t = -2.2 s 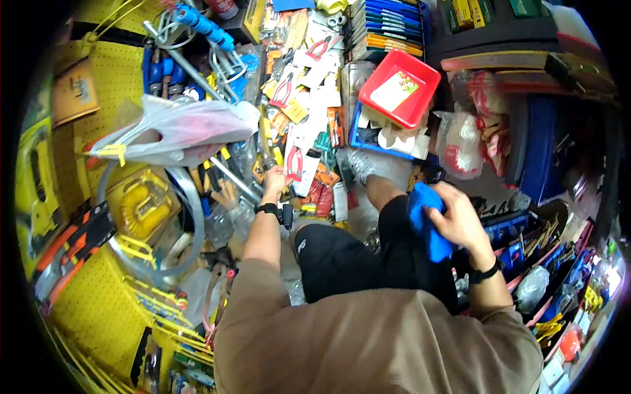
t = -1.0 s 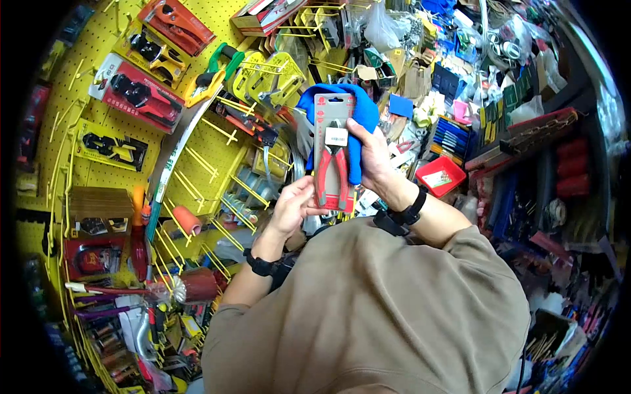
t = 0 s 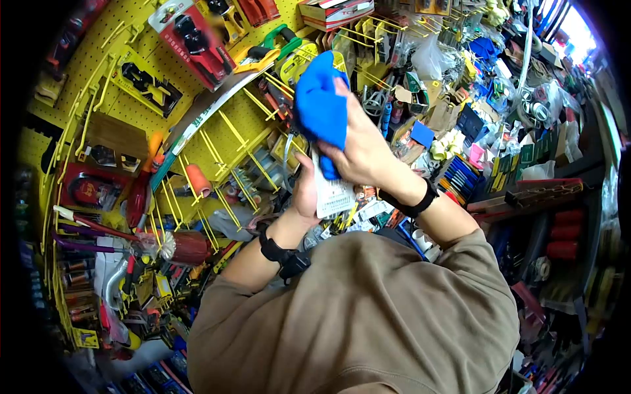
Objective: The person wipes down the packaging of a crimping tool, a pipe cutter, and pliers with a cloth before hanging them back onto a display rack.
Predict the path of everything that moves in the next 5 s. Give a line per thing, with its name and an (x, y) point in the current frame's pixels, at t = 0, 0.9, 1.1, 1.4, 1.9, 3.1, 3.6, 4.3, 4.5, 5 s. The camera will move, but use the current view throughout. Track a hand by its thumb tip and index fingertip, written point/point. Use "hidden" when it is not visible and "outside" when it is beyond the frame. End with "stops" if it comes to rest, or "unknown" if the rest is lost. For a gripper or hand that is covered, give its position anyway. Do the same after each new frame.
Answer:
blue cloth: (321, 103) (362, 90) (362, 83) (434, 41) (319, 133) (387, 144) (397, 61) hidden hidden hidden
red-handled pliers in gray package: (332, 182) (348, 161) (338, 152) (348, 149) (345, 156) (345, 81) outside hidden hidden hidden
left hand: (293, 147)/(340, 133) (324, 148)/(361, 145) (314, 144)/(347, 129) (311, 154)/(357, 134) (313, 160)/(360, 152) (334, 165)/(308, 118) (307, 148)/(300, 118) unknown
right hand: (322, 146)/(312, 114) (371, 109)/(357, 85) (391, 100)/(377, 68) (424, 64)/(429, 40) (388, 105)/(353, 108) (367, 58)/(352, 50) outside unknown

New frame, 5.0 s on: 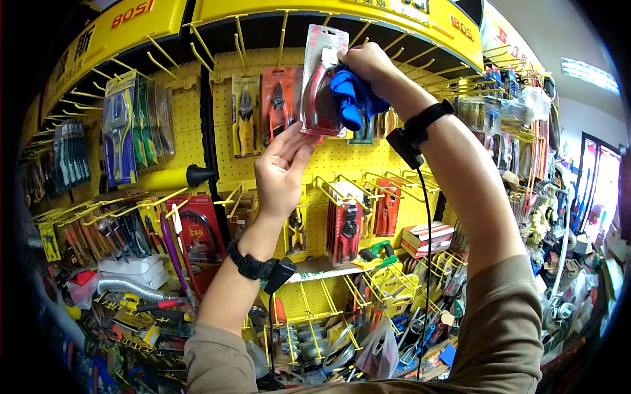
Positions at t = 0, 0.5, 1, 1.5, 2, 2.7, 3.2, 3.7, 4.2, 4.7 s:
blue cloth: (355, 97) (366, 83) (341, 109) (330, 118) (401, 266) (461, 361) (460, 392) outside outside outside
red-handled pliers in gray package: (323, 81) (328, 82) (313, 101) (308, 103) (316, 142) stops
left hand: (308, 143)/(301, 121) (314, 146)/(300, 110) (322, 178)/(305, 149) (324, 185)/(314, 161) (396, 289)/(385, 249) (451, 346)/(444, 347) outside outside outside outside
right hand: (340, 53)/(349, 64) (341, 53)/(351, 62) (322, 77)/(332, 79) (314, 86)/(331, 86) (406, 258)/(423, 222) (485, 353)/(488, 353) (471, 387)/(474, 387) outside outside outside

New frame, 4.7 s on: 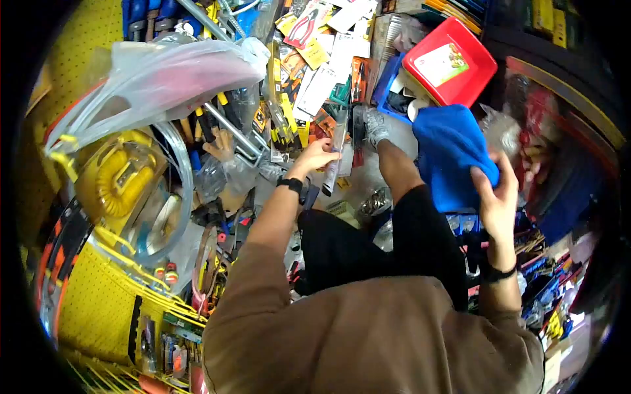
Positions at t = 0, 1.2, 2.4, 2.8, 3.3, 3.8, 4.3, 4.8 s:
blue cloth: (454, 158) outside outside outside outside hidden hidden hidden
snips in yellow and black package: (335, 153) outside outside outside hidden hidden hidden hidden
left hand: (339, 154)/(334, 144) outside outside outside unknown

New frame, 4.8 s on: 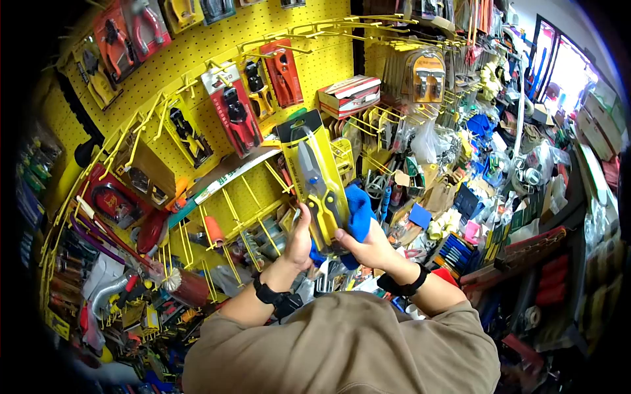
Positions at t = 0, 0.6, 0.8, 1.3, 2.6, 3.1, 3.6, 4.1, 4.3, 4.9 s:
blue cloth: (355, 219) (317, 234) (316, 187) (315, 184) (315, 180) (316, 180) (313, 183) (361, 211) (380, 223) (402, 255)
snips in yellow and black package: (315, 182) (341, 163) (358, 127) (359, 72) (314, 69) (303, 65) (306, 77) (306, 77) hidden hidden
left hand: (295, 200)/(328, 191) (315, 183)/(310, 196) (313, 164)/(303, 169) (310, 164)/(302, 166) (309, 165)/(301, 167) (309, 165)/(301, 167) (305, 161)/(298, 164) (343, 178)/(342, 186) (354, 205)/(345, 206) (390, 259)/(388, 241)
right hand: (335, 230)/(341, 204) (344, 168)/(345, 153) (363, 130)/(364, 114) (366, 67)/(363, 59) (315, 63)/(323, 56) (308, 65)/(318, 57) (358, 167)/(352, 165) (376, 213)/(374, 206) (409, 205)/(406, 202) (410, 231)/(401, 234)

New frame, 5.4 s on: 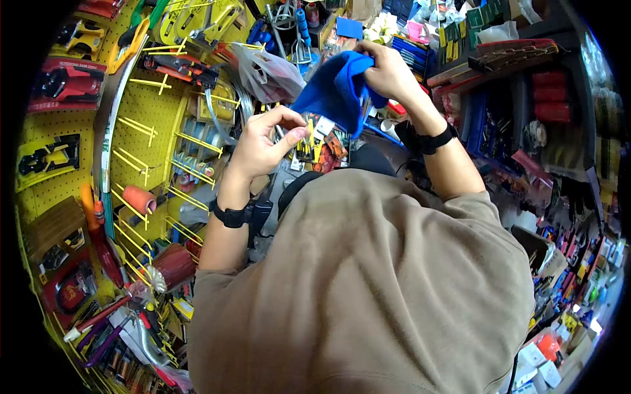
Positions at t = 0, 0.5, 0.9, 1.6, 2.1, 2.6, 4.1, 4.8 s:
blue cloth: (335, 91) (356, 98) (372, 105) (346, 180) (350, 116) (376, 81) (343, 133) (347, 130)
left hand: (301, 127)/(301, 119) (341, 102)/(329, 93) (368, 98)/(350, 96) (325, 170)/(318, 165) (311, 153)/(309, 156) (317, 143)/(314, 147) (337, 200)/(330, 201) (337, 199)/(328, 202)
right hand: (360, 60)/(351, 51) (369, 76)/(352, 73) (384, 76)/(376, 75) (360, 173)/(347, 176) (371, 112)/(361, 110) (387, 82)/(379, 81) (354, 127)/(349, 126) (357, 124)/(352, 122)

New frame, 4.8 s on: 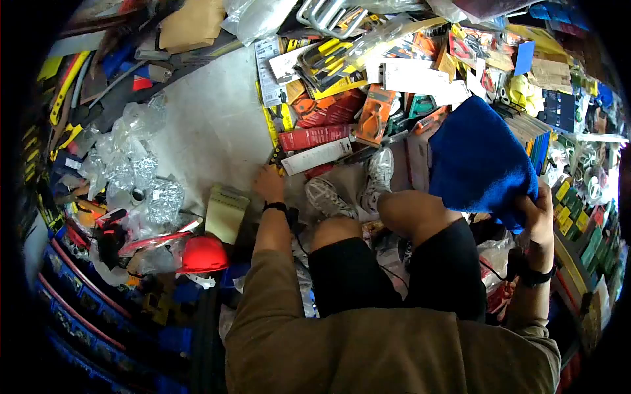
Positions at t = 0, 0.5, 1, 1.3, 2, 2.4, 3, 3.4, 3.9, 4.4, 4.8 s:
blue cloth: (481, 163) (483, 156) (501, 170) (605, 206) hidden hidden hidden hidden hidden hidden hidden
pliers in yellow package: (276, 160) (275, 157) (257, 180) (303, 237) hidden hidden hidden hidden hidden hidden hidden
left hand: (279, 174)/(264, 165) (285, 173)/(266, 160) (266, 195)/(250, 192) (309, 273)/(280, 243) unknown
right hand: (518, 195)/(514, 178) (518, 190)/(515, 170) (529, 213)/(523, 181) (553, 302)/(583, 266) unknown

